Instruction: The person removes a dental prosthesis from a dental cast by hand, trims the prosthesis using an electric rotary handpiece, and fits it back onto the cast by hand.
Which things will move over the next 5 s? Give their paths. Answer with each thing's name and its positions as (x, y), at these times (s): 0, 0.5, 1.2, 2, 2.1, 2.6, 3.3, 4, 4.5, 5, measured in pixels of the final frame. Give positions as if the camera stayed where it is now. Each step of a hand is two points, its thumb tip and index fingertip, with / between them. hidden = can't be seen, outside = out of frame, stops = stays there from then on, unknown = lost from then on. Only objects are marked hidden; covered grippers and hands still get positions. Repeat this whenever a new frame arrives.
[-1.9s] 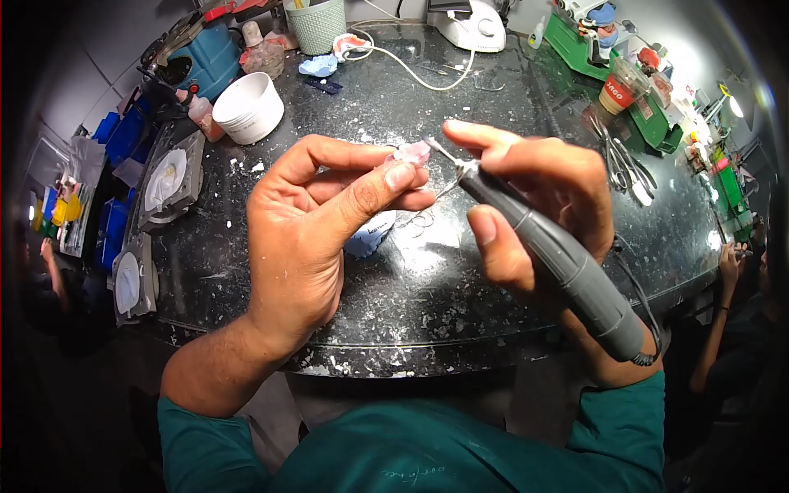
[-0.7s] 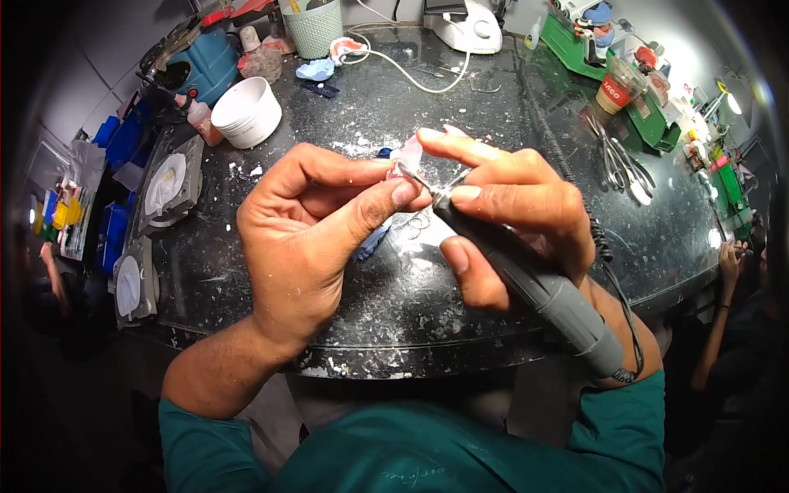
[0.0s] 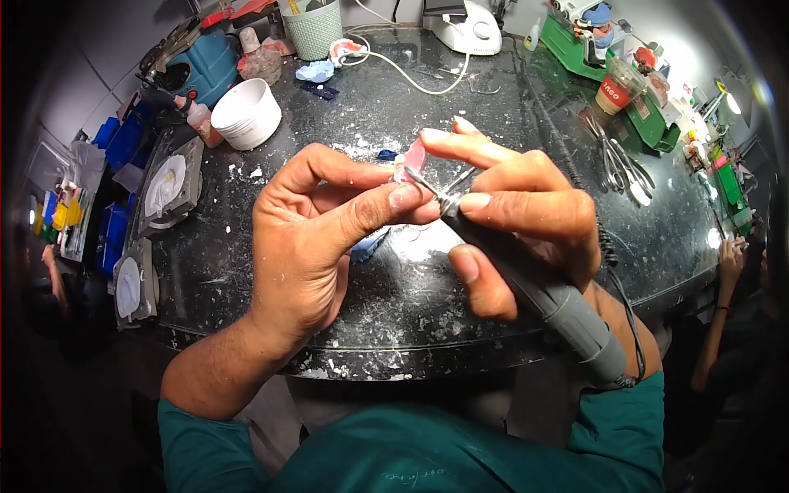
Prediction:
gray electric rotary handpiece: (538, 286) (533, 286) (535, 287) (538, 287) (539, 289) (540, 285) (578, 247) (562, 260) (554, 258) (549, 261)
left hand: (390, 197)/(381, 179) (394, 203)/(380, 179) (397, 206)/(381, 180) (400, 199)/(381, 187) (399, 204)/(381, 186) (397, 205)/(378, 192) (396, 200)/(388, 169) (403, 189)/(400, 130) (400, 188)/(399, 144) (404, 190)/(402, 146)
right hand: (451, 250)/(484, 191) (442, 249)/(474, 196) (442, 252)/(474, 201) (447, 250)/(481, 195) (447, 254)/(483, 197) (449, 255)/(481, 195) (496, 224)/(531, 127) (462, 224)/(465, 151) (460, 223)/(484, 172) (453, 229)/(475, 178)

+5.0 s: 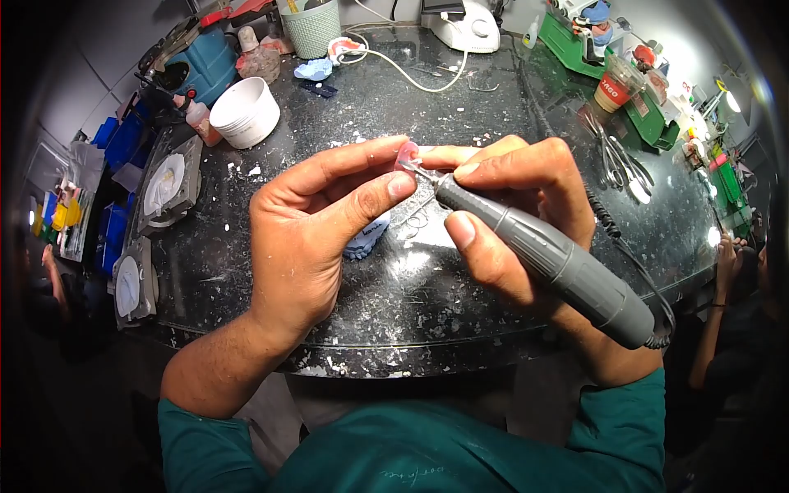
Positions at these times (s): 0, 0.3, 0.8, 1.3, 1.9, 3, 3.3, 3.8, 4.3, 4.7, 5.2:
pink dental prosthesis: (407, 158) (408, 159) (409, 163) (405, 167) (408, 168) (403, 160) (416, 180) (414, 168) (399, 166) stops
gray electric rotary handpiece: (546, 256) (546, 255) (541, 262) (542, 264) (540, 283) (545, 277) (566, 228) (552, 242) (533, 269) (523, 271) (518, 276)
left hand: (401, 186)/(399, 143) (402, 186)/(400, 149) (397, 188)/(396, 139) (396, 191)/(390, 148) (399, 201)/(374, 173) (393, 192)/(371, 177) (387, 196)/(379, 183) (407, 193)/(409, 154) (399, 195)/(389, 158) (393, 193)/(377, 162) (392, 196)/(374, 160)
right hand: (450, 225)/(472, 174) (453, 223)/(472, 170) (447, 226)/(466, 173) (460, 226)/(476, 177) (449, 242)/(478, 187) (454, 237)/(478, 170) (452, 184)/(467, 123) (448, 185)/(474, 132) (446, 228)/(470, 166) (434, 230)/(451, 181) (426, 242)/(438, 195)

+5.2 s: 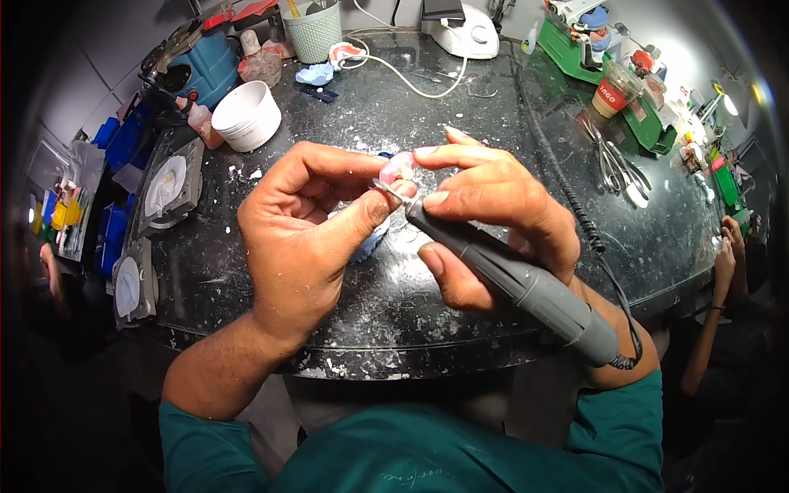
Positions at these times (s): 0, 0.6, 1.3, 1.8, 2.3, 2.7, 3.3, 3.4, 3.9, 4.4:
left hand: (393, 200)/(376, 165) (396, 201)/(376, 176) (389, 202)/(376, 188) (394, 201)/(379, 193) (397, 204)/(383, 192) (398, 206)/(385, 194) (403, 210)/(389, 198) (406, 210)/(393, 198) (403, 209)/(385, 196) (401, 210)/(384, 195)
right hand: (426, 245)/(438, 200) (431, 233)/(447, 186) (430, 243)/(442, 194) (430, 248)/(448, 192) (433, 240)/(454, 191) (437, 240)/(458, 191) (436, 241)/(460, 197) (438, 238)/(458, 198) (436, 244)/(459, 195) (431, 262)/(450, 207)

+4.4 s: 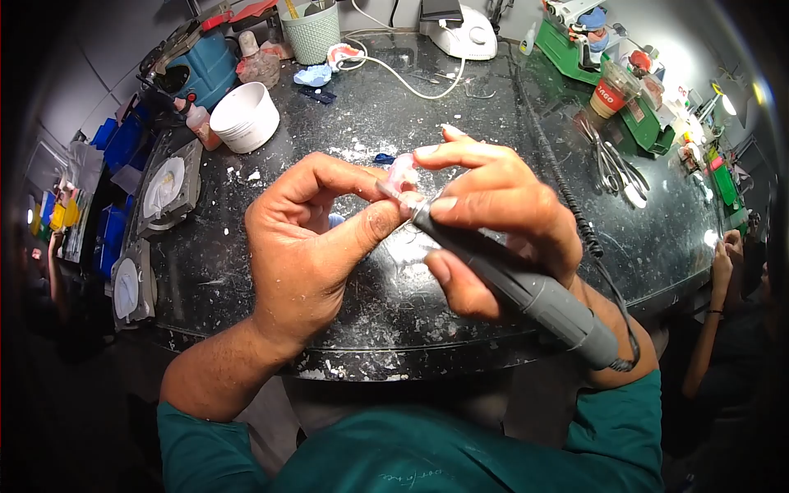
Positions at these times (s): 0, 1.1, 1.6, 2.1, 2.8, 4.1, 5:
gray electric rotary handpiece: (518, 283) (566, 241) (526, 264) (523, 272) (520, 272) (524, 271) (522, 277)
left hand: (399, 211)/(382, 197) (389, 182)/(388, 158) (387, 185)/(373, 152) (388, 190)/(376, 167) (390, 190)/(371, 150) (390, 192)/(374, 150) (391, 196)/(371, 172)
right hand: (429, 263)/(448, 209) (481, 192)/(482, 113) (443, 214)/(464, 172) (438, 225)/(454, 183) stops

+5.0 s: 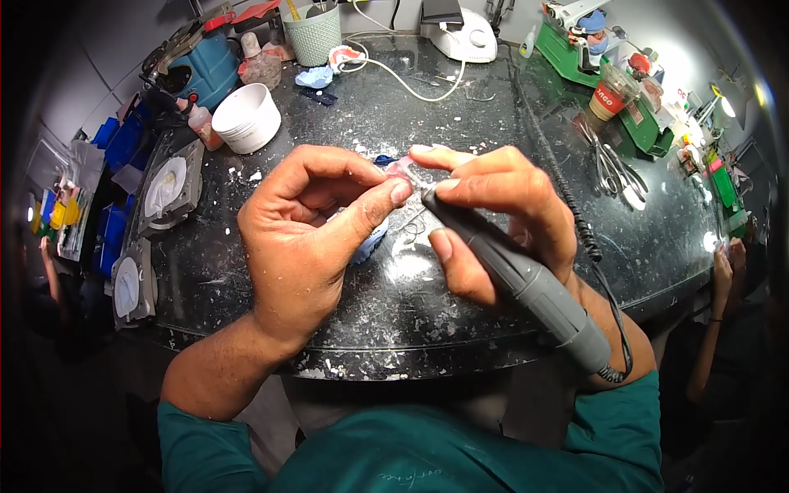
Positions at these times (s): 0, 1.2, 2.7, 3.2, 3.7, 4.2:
gray electric rotary handpiece: (520, 276) (523, 272) (519, 276) (521, 283) (529, 277) (540, 103)
left hand: (392, 197)/(373, 173) (392, 193)/(373, 171) (379, 198)/(345, 158) (379, 196)/(345, 152) (383, 195)/(358, 142) (376, 182)/(387, 158)
right hand: (438, 230)/(449, 183) (444, 230)/(460, 180) (435, 243)/(447, 189) (440, 242)/(453, 190) (447, 238)/(465, 190) (511, 116)/(521, 148)

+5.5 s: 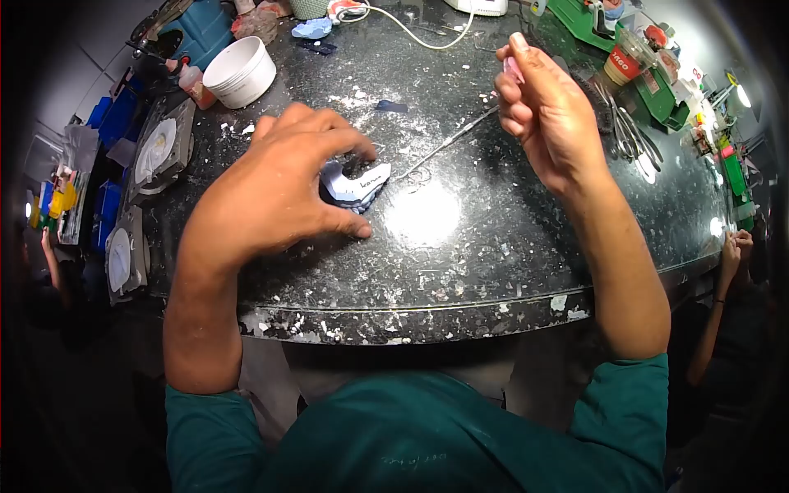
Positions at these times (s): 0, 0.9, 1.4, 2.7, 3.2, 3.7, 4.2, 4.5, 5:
pink dental prosthesis: (513, 70) (442, 90) (406, 128) (411, 143) (399, 143) (382, 148) (378, 152) (381, 153) (388, 109)
blue dental cast: (355, 187) (358, 119) (395, 149) (401, 175) (397, 159) (370, 150) (363, 149) (364, 150) (386, 138)
left hand: (365, 216)/(363, 149) (372, 99)/(407, 102) (354, 89)/(429, 137) (382, 104)/(433, 167) (334, 89)/(435, 116) (377, 141)/(432, 125) (379, 159)/(434, 121) (380, 149)/(434, 122) (328, 78)/(447, 105)
right hand: (524, 44)/(505, 68) (460, 106)/(449, 73) (439, 145)/(424, 108) (425, 165)/(420, 125) (439, 166)/(414, 100) (430, 172)/(410, 121) (423, 178)/(405, 124) (423, 176)/(405, 122) (444, 123)/(423, 76)

